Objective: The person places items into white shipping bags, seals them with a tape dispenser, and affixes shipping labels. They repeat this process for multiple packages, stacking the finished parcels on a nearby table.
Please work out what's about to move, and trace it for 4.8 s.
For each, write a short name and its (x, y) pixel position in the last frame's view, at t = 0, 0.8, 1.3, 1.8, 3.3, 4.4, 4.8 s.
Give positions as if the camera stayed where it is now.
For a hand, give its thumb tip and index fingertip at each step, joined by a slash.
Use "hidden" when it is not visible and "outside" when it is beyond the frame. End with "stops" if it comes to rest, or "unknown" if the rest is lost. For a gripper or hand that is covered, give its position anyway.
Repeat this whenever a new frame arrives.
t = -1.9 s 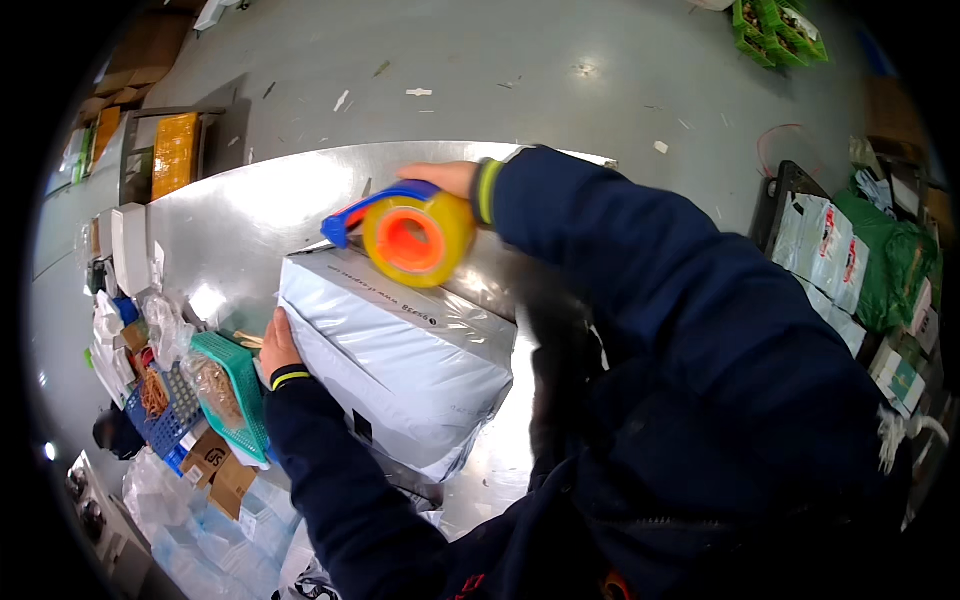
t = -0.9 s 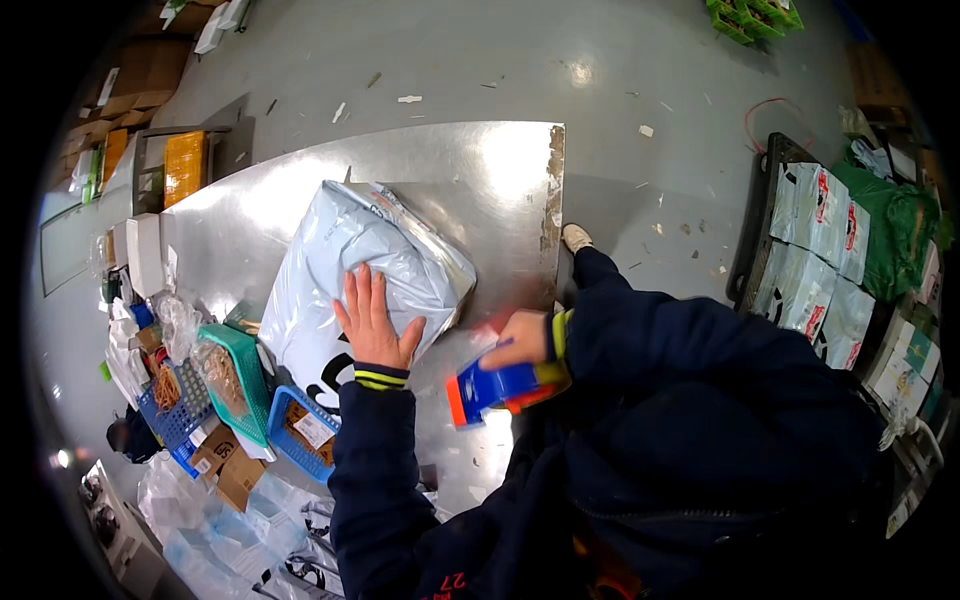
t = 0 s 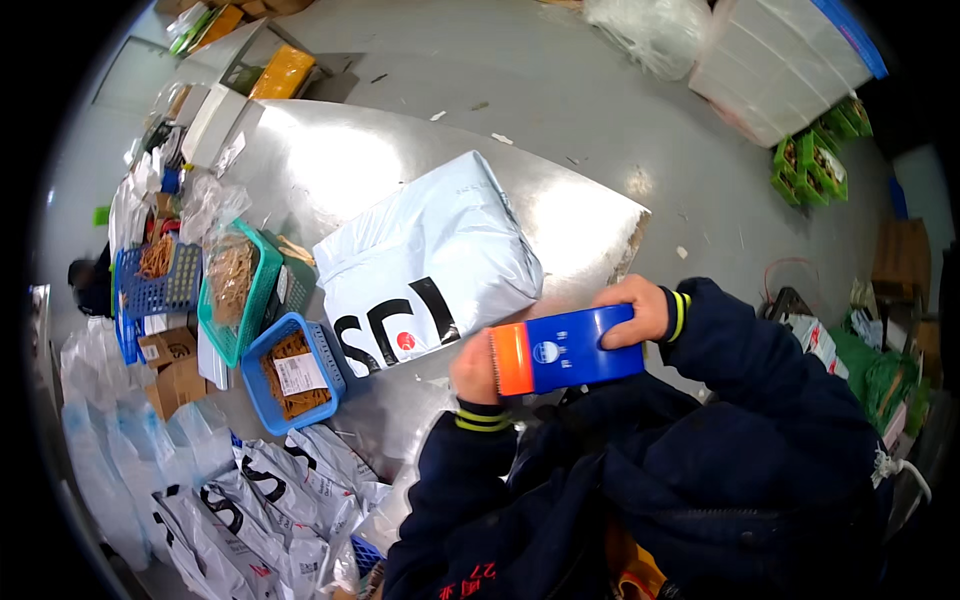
blue and orange tape dispenser with tape roll: (570, 351) (578, 253) (568, 188) (497, 171) (573, 309) (479, 192) (494, 402)
white SF shipping bag parcel: (427, 267) (434, 276) (436, 258) (422, 292) (402, 310) (406, 256) (403, 266)
left hand: (476, 333)/(486, 333) (332, 332)/(343, 330) (336, 242)/(324, 237) (348, 236)/(315, 212) (349, 188)/(332, 171) (462, 350)/(417, 266) (457, 340)/(418, 267)
right hand: (605, 338)/(597, 325) (601, 211)/(572, 230) (596, 153)/(571, 164) (522, 137)/(500, 151) (593, 264)/(559, 269) (515, 173)/(487, 188) (509, 392)/(501, 388)

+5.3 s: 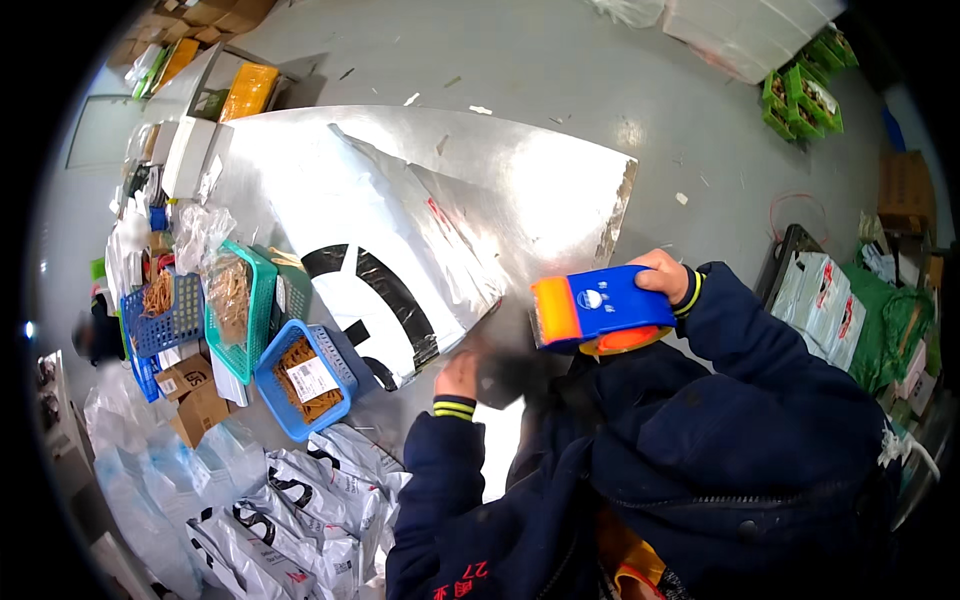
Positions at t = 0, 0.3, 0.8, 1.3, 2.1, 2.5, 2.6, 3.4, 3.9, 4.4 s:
blue and orange tape dispenser with tape roll: (603, 309) (564, 293) (479, 206) (431, 163) (496, 158) (482, 227) (432, 173) (528, 278) (485, 144) (491, 143)
white SF shipping bag parcel: (387, 255) (387, 255) (386, 265) (367, 269) (365, 225) (356, 234) (363, 241) (336, 304) (437, 327) (445, 316)
left hand: (470, 358)/(475, 352) (468, 318)/(496, 293) (365, 315)/(369, 328) (339, 310)/(336, 313) (247, 257)/(222, 239) (278, 240)/(256, 235) (307, 261)/(256, 234) (279, 357)/(258, 346) (496, 419)/(480, 418) (384, 414)/(398, 416)
right hand: (629, 282)/(610, 288) (604, 263)/(589, 262) (491, 180)/(480, 182) (437, 105)/(423, 129) (534, 125)/(501, 147) (516, 176)/(483, 189) (464, 124)/(442, 145) (530, 282)/(550, 267) (455, 187)/(455, 160) (408, 237)/(400, 209)

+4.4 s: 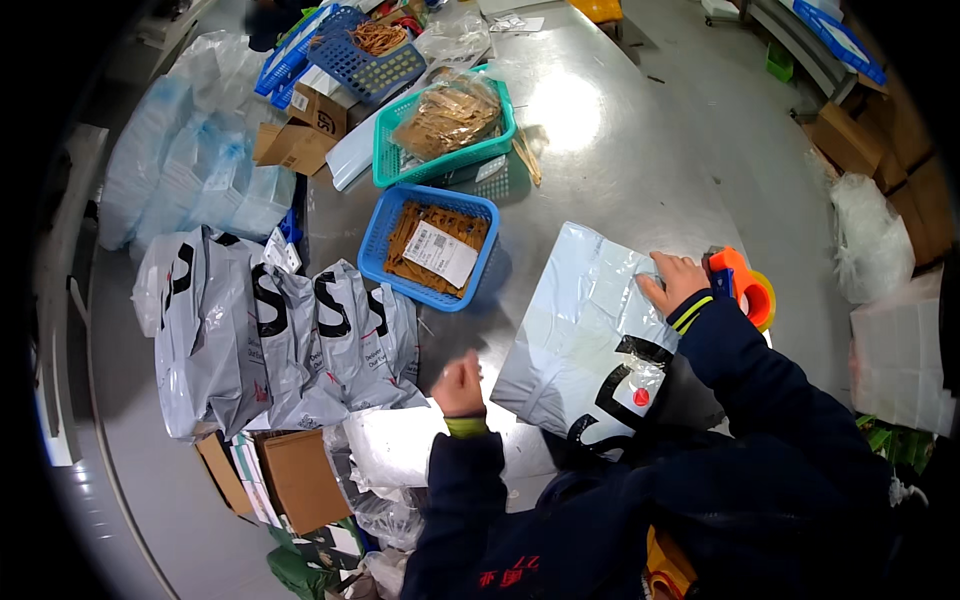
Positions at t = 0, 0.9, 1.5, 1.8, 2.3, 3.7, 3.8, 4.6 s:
white printed shipping label: (441, 252) (431, 251) (579, 308) (604, 320) (600, 307) (610, 331) stops
white label backing paper: hidden hidden hidden hidden hidden (743, 319) (740, 317) (665, 249)
left hand: (477, 353)/(480, 363) (410, 257)/(412, 260) (548, 324)/(526, 298) (571, 344)/(536, 309) (422, 266)/(426, 272) (587, 394)/(600, 361) (597, 383)/(608, 348) (527, 392)/(497, 378)
right hand: (647, 281)/(659, 256) (650, 282)/(663, 262) (609, 351)/(600, 344) (622, 364)/(618, 354) (606, 338)/(600, 338) (755, 333)/(747, 324) (751, 330)/(743, 322) (678, 261)/(671, 252)

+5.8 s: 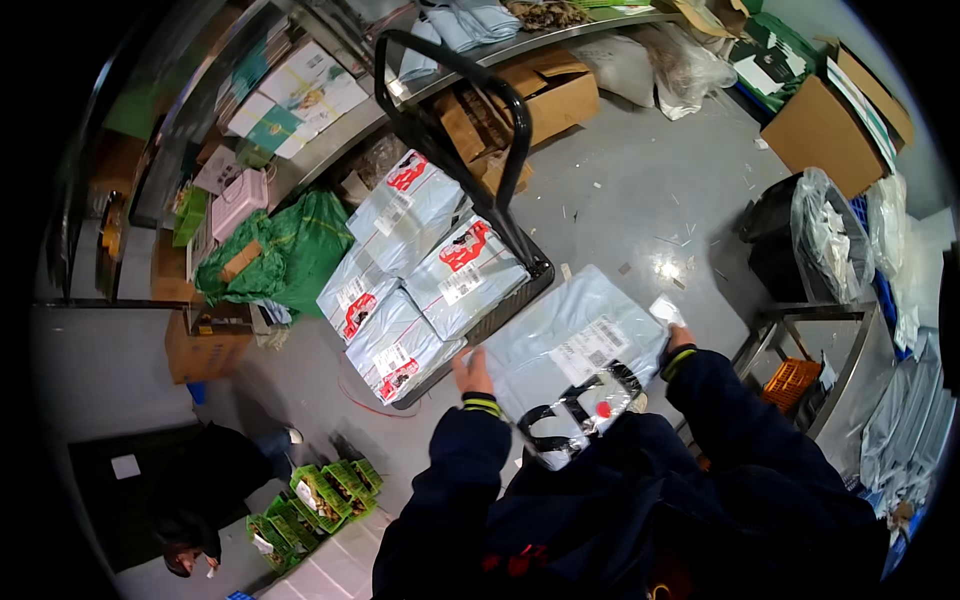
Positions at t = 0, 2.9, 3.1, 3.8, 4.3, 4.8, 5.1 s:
white SF shipping bag parcel: (915, 435) (915, 435) (915, 435) (926, 362) (766, 500) (758, 511) (751, 510)
right hand: (679, 335)/(672, 340) (755, 345)/(755, 343) (797, 383)/(795, 379) (872, 429)/(874, 426) (693, 434)/(697, 435) (726, 558)/(730, 577) (712, 573)/(713, 566)

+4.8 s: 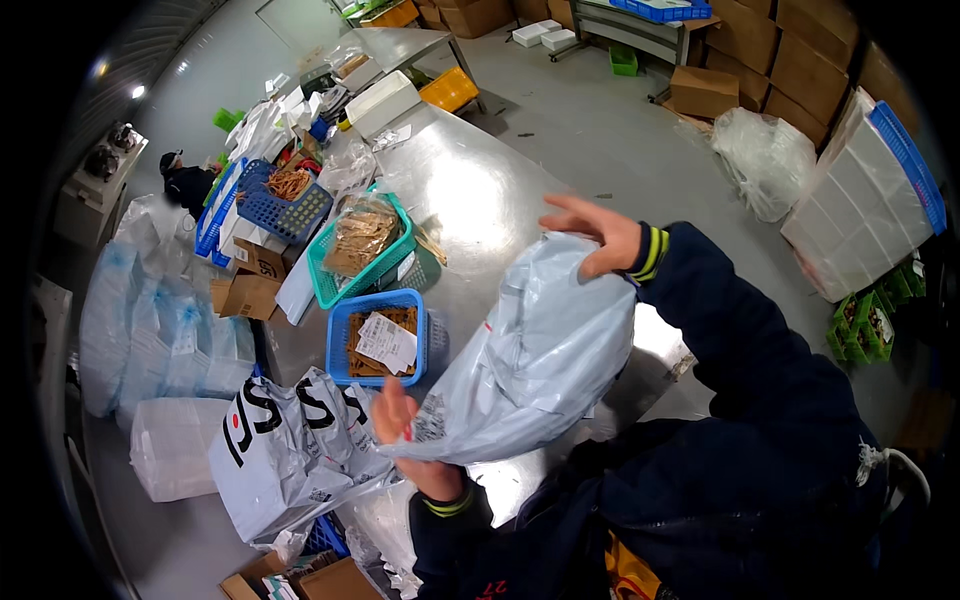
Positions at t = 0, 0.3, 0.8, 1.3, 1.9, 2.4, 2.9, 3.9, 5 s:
blue and orange tape dispenser with tape roll: (635, 265) (635, 265) (635, 265) (635, 265) (635, 265) (635, 265) (635, 265) (488, 336) (481, 353)
white SF shipping bag parcel: (533, 352) (550, 362) (505, 365) (504, 379) (506, 388) (498, 389) (505, 383) (483, 395) (532, 379)
left hand: (413, 418)/(384, 390) (474, 435)/(478, 416) (342, 271)/(361, 261) (376, 376)/(367, 355) (514, 386)/(502, 349) (522, 398)/(505, 380) (489, 383)/(462, 357) (516, 408)/(513, 393) (458, 333)/(453, 329)
right hand: (579, 269)/(550, 208) (609, 252)/(599, 256) (634, 404)/(637, 401) (596, 327)/(580, 300) (590, 434)/(545, 391) (503, 367)/(502, 353) (510, 392)/(496, 377) (548, 333)/(539, 321) (503, 320)/(519, 328)

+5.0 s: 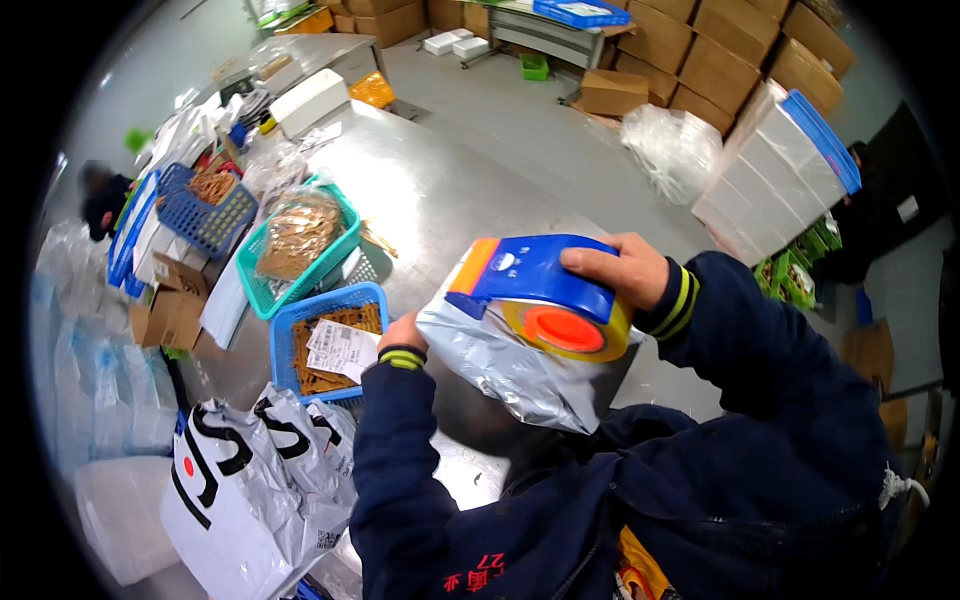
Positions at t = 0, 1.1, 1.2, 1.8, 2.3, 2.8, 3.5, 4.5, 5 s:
blue and orange tape dispenser with tape roll: (543, 294) (648, 399) (646, 386) (552, 211) (607, 301) (597, 324) (605, 307) (621, 335) (655, 332)
white SF shipping bag parcel: (518, 357) (503, 351) (494, 355) (515, 284) (539, 264) (460, 321) (483, 328) (546, 253) (539, 254)
left hand: (427, 324)/(419, 321) (361, 302)/(390, 295) (376, 305)/(414, 295) (470, 293)/(429, 288) (577, 324)/(588, 318) (414, 259)/(380, 262) (431, 289)/(406, 276) (555, 320)/(547, 266) (592, 327)/(584, 324)
right hand: (566, 255)/(557, 274) (679, 418)/(660, 399) (675, 395)/(653, 378) (550, 196)/(540, 202) (615, 285)/(596, 295) (611, 314)/(592, 318) (618, 296)/(595, 302) (624, 311)/(605, 318) (660, 334)/(656, 342)

